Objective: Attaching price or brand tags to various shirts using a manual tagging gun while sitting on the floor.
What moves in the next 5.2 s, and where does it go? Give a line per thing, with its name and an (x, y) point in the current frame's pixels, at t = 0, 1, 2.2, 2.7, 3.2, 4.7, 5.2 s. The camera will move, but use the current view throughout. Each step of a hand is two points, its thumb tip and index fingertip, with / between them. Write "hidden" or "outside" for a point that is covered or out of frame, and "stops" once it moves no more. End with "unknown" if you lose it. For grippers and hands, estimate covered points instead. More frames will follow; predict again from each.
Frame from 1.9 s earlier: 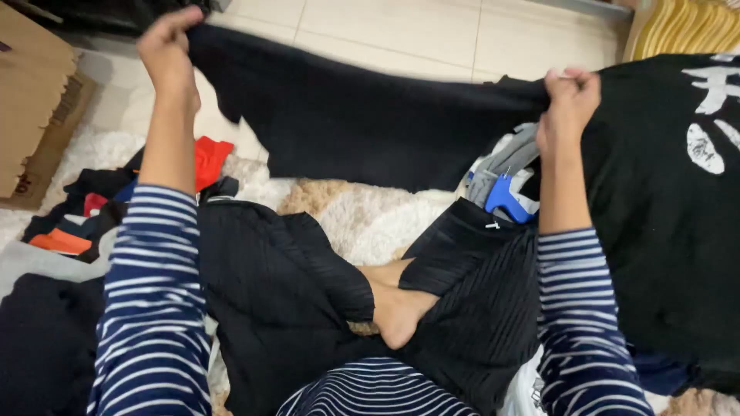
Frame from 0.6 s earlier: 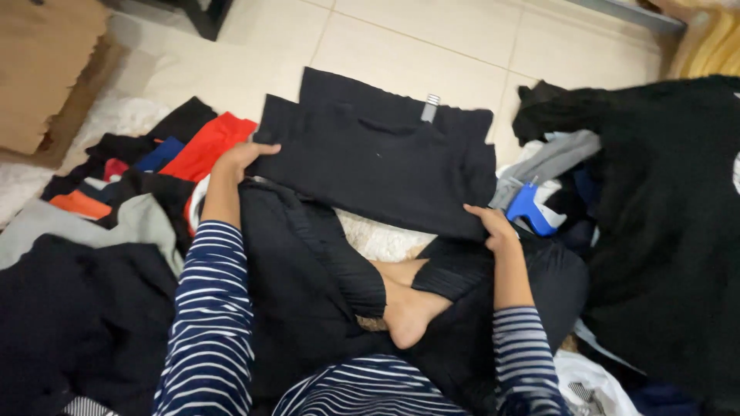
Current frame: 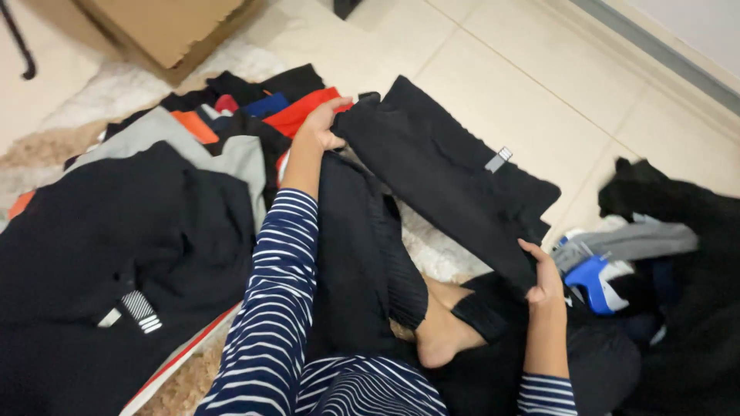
plain black shirt: (439, 179) (48, 158) (109, 282) (93, 286) (106, 274) (77, 268) (77, 268)
striped paper tag: (498, 159) hidden hidden hidden hidden (83, 187) (101, 205)
left hand: (351, 97)/(357, 109) outside outside outside (60, 322)/(14, 343) (115, 195)/(70, 200) (124, 216)/(96, 211)
right hand: (520, 242)/(518, 245) (257, 109)/(250, 92) (289, 224)/(274, 174) (260, 234)/(225, 187) (242, 251)/(226, 215) (251, 247)/(231, 218) (251, 247)/(232, 220)

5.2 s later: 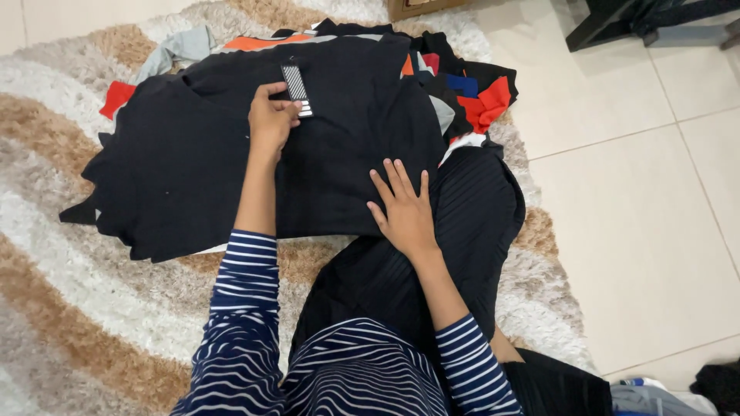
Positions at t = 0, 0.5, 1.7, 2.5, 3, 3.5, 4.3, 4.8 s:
striped paper tag: (296, 90) (301, 69) (314, 51) hidden hidden hidden hidden hidden
left hand: (297, 106)/(281, 87) (331, 110)/(306, 80) (454, 131)/(435, 93) (539, 380)/(545, 390) outside outside outside outside
right hand: (370, 204)/(373, 171) (371, 202)/(373, 171) (425, 217)/(426, 195) outside outside outside outside outside

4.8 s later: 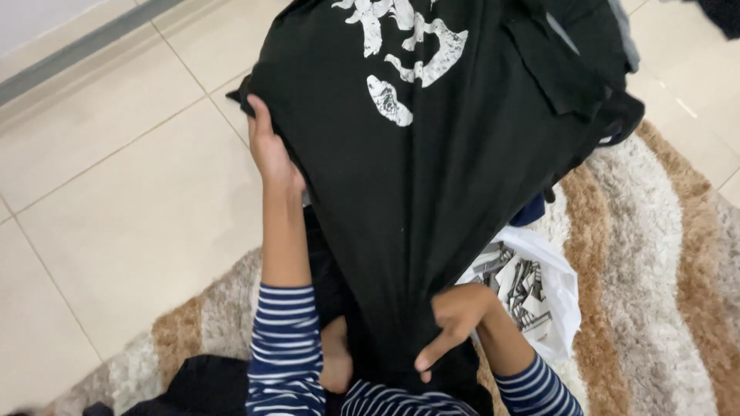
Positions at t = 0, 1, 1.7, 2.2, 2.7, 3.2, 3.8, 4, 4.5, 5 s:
black shirt with white character print: (422, 139) (395, 150) (404, 165) (398, 173) (342, 224) (264, 335) (135, 299) (117, 275) (27, 288) (203, 329)
left hand: (250, 101)/(268, 84) (254, 194)/(264, 181) (235, 220)/(250, 214) (238, 226)/(259, 223) (87, 319)/(105, 288) outside outside outside outside outside
right hand: (425, 366)/(431, 376) (481, 19)/(496, 9) (563, 137)/(562, 150) (537, 63)/(544, 65) (551, 69)/(527, 69) (419, 192)/(417, 207) (299, 87)/(299, 95) (265, 39)/(263, 47) (233, 7)/outside (325, 157)/(319, 156)

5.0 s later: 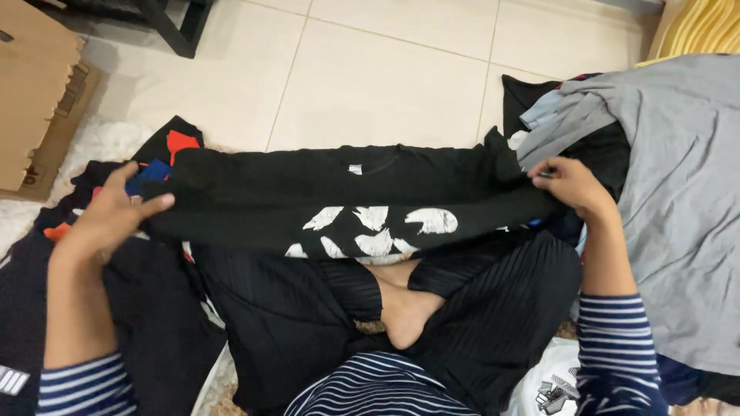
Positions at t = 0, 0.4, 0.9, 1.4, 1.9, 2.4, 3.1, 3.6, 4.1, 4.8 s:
black shirt with white character print: (353, 208) (341, 106) (326, 73) (330, 149) (311, 210) (302, 260) (311, 260) (313, 261) stops
left hand: (164, 199)/(145, 170) (99, 37)/(60, 0) (29, 50)/outside (158, 181)/(161, 164) (109, 278)/(134, 267) (78, 382)/(117, 380) (324, 202)/(313, 200) (322, 197)/(323, 196) (328, 198)/(331, 197) (337, 200)/(336, 188)
right hand: (541, 180)/(535, 175) (584, 51)/(588, 46) (604, 39)/(609, 28) (507, 167)/(495, 163) (490, 228)/(488, 218) (517, 262)/(512, 253) (346, 248)/(338, 222) (348, 241)/(340, 230) (334, 207)/(336, 202) (348, 200)/(349, 199)

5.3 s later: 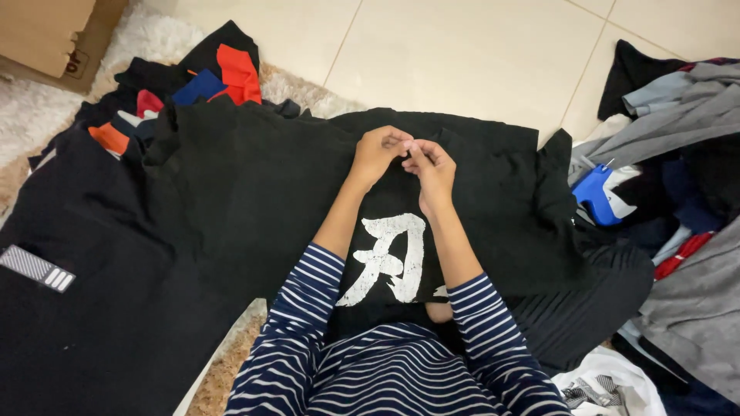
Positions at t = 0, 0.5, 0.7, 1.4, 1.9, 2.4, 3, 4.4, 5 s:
black shirt with white character print: (364, 208) (386, 170) stops
striped paper tag: hidden hidden hidden hidden hidden hidden hidden (656, 392) (634, 363)
left hand: (409, 146)/(410, 139) (375, 127)/(380, 117) (291, 64)/(294, 48) (363, 113)/(363, 112) (407, 160)/(407, 158) (611, 308)/(624, 319) (585, 378)/(593, 378) (597, 368)/(609, 370) (625, 364)/(623, 360)
right hand: (412, 146)/(411, 146) (412, 149)/(411, 148) (418, 162)/(417, 158) (404, 180)/(407, 171) (436, 230)/(434, 223) (652, 314)/(658, 308) (605, 386)/(606, 398) (660, 389)/(668, 384) (660, 384)/(664, 378)

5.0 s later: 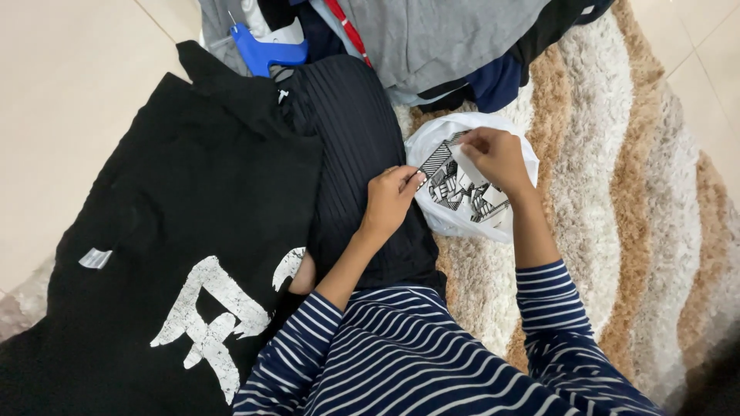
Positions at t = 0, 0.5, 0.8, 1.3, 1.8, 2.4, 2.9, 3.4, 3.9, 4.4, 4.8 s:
black shirt with white character print: (179, 248) (179, 248) (179, 248) (179, 248) (179, 248) (179, 248) (179, 248) (179, 248) (179, 287) (157, 303) (164, 300)
blue tagging gun: (264, 51) (264, 51) (264, 51) (252, 72) (201, 68) (168, 245) (171, 244) (211, 234) (209, 241) (207, 250) (192, 254)
striped paper tag: (435, 163) (382, 170) (287, 211) (190, 243) (150, 245) (132, 250) (151, 247) (177, 242) (180, 246) (182, 263) (173, 274)
left hand: (425, 178)/(424, 176) (384, 186)/(380, 175) (297, 218)/(294, 209) (191, 243)/(186, 228) (153, 245)/(122, 231) (134, 253)/(103, 237) (163, 246)/(113, 227) (196, 251)/(125, 230) (109, 254)/(107, 258) (107, 281)/(105, 255) (149, 274)/(107, 258)
right hand: (463, 149)/(461, 143) (386, 161)/(387, 148) (290, 204)/(294, 193) (284, 93)/(249, 50) (221, 85)/(173, 37) (171, 261)/(148, 224) (174, 249)/(136, 228) (202, 258)/(186, 220) (199, 266)/(177, 227) (202, 276)/(189, 260) (190, 282)/(186, 269)

